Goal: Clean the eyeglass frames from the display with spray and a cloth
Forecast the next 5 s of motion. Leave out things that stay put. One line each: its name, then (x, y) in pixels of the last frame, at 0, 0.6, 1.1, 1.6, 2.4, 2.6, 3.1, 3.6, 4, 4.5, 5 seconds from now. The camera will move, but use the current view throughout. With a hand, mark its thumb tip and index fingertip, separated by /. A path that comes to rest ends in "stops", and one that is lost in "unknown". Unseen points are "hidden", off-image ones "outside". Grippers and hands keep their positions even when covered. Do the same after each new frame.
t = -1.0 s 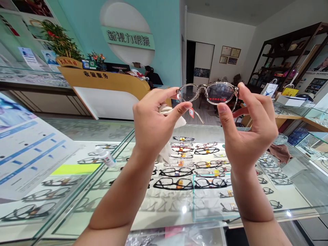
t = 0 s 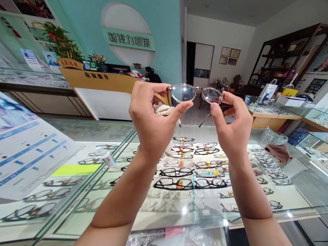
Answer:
translucent round eyeglasses: (196, 94) (195, 93) (202, 94) (197, 95) (197, 93) (203, 92) (195, 89) (197, 90) (199, 92) (201, 93) (196, 92)
cream cleaning cloth: (165, 116) (165, 130) (168, 132) (166, 112) (167, 116) (172, 132) (167, 112) (169, 114) (173, 122) (178, 129) (180, 133)
left hand: (194, 102)/(176, 91) (186, 102)/(170, 85) (192, 102)/(179, 91) (193, 107)/(174, 92) (192, 103)/(175, 88) (192, 102)/(180, 87) (188, 100)/(165, 74) (191, 100)/(166, 70) (192, 102)/(172, 76) (198, 101)/(176, 76) (195, 97)/(168, 77)
right hand: (213, 104)/(217, 93) (208, 104)/(217, 94) (211, 104)/(225, 91) (211, 103)/(216, 91) (211, 103)/(218, 88) (214, 101)/(225, 86) (215, 102)/(221, 82) (229, 95)/(220, 85) (231, 96)/(223, 90) (234, 95)/(225, 89) (228, 98)/(216, 92)

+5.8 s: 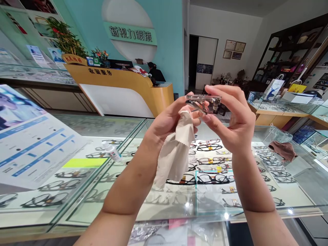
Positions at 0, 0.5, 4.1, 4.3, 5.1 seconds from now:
translucent round eyeglasses: (204, 104) (197, 103) hidden hidden hidden
black-framed eyeglasses with yellow tag: (209, 147) (209, 147) (208, 149) (207, 149) (208, 121)
cream cleaning cloth: (175, 149) (178, 148) hidden hidden (188, 164)
right hand: (204, 112)/(201, 90) (197, 116)/(199, 94) (208, 151)/(208, 153) (210, 148)/(209, 151) (212, 135)/(208, 123)

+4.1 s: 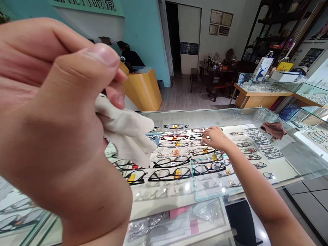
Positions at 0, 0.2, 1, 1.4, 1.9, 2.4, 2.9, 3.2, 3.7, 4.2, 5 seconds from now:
black-framed eyeglasses with yellow tag: (201, 137) (201, 137) (198, 107) (178, 124) (180, 127) (183, 135) (190, 134) (201, 129) (201, 123) (194, 130) (211, 115)
cream cleaning cloth: hidden hidden (187, 174) (177, 172) (170, 172) (173, 172) (174, 172) (167, 168) (171, 171) (174, 172) (169, 172)
right hand: (202, 140)/(202, 142) (203, 136)/(202, 140) (204, 123)/(198, 110) (187, 143)/(182, 127) (188, 147)/(182, 130) (189, 145)/(184, 139) (191, 134)/(192, 138) (200, 130)/(203, 132) (205, 123)/(204, 126) (198, 133)/(195, 133) (214, 117)/(213, 119)

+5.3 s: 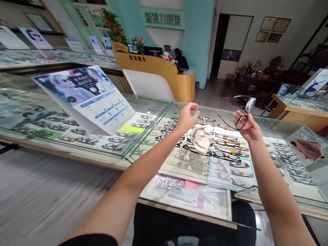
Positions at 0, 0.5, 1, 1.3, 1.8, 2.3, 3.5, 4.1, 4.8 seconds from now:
black-framed eyeglasses with yellow tag: (244, 114) (251, 112) (242, 116) (232, 118) (218, 125) (225, 121) (235, 118) stops
small white spray bottle: (152, 120) (151, 118) (194, 108) (204, 115) (208, 123) (210, 125) (162, 108) (163, 110) (166, 113)
left hand: (196, 112)/(197, 107) (158, 120)/(151, 115) (201, 107)/(196, 109) (201, 101)/(206, 118) (213, 120)/(206, 125) (216, 124)/(209, 127) (169, 108)/(165, 106) (171, 108)/(166, 107) (194, 110)/(190, 116)
right hand: (247, 113)/(245, 115) (255, 111)/(251, 113) (246, 115)/(243, 115) (233, 118)/(234, 122) (217, 127)/(219, 130) (226, 121)/(227, 125) (237, 115)/(238, 119) stops

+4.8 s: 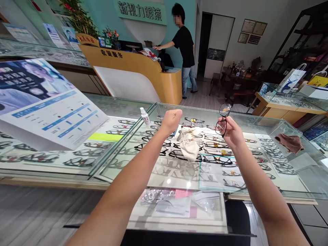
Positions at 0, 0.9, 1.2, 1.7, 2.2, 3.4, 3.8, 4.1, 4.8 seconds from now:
black-framed eyeglasses with yellow tag: (223, 118) (223, 119) (223, 119) (222, 120) (219, 120) (222, 119) (228, 116) (231, 115) (236, 114)
cream cleaning cloth: (189, 143) (189, 145) (190, 145) (191, 140) (191, 135) (201, 136) (206, 138) (208, 136) (209, 136)
left hand: (180, 112)/(176, 118) (191, 125)/(193, 127) (190, 130)/(190, 129) (191, 124)/(188, 125) (197, 116)/(189, 120) (206, 122)/(201, 124) (207, 137)/(199, 136) (206, 131)/(200, 131) (192, 127)/(195, 125)
right hand: (225, 117)/(225, 120) (225, 117)/(225, 120) (225, 117)/(225, 120) (223, 117)/(226, 121) (221, 120)/(223, 123) (222, 117)/(224, 119) (228, 113)/(230, 115) (232, 112)/(235, 113) (236, 110)/(239, 112)

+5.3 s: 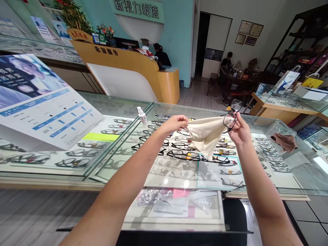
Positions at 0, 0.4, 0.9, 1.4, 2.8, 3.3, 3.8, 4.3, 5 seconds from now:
black-framed eyeglasses with yellow tag: (233, 114) (235, 113) (234, 113) (237, 113) (237, 113) (239, 112) (239, 112) (236, 113) (213, 123)
left hand: (189, 125)/(188, 124) (193, 123)/(187, 123) (188, 120)/(185, 119) (190, 124)/(191, 119) (185, 115)/(182, 114) (186, 118)/(182, 116) (185, 116)/(181, 114) (186, 117)/(183, 113) (197, 123)/(194, 118)
right hand: (233, 110)/(236, 113) (236, 109)/(238, 112) (235, 109)/(238, 112) (238, 109)/(240, 111) (239, 109)/(241, 111) (240, 109)/(242, 111) (240, 110)/(242, 110) (237, 109)/(239, 111) (216, 122)/(217, 126)

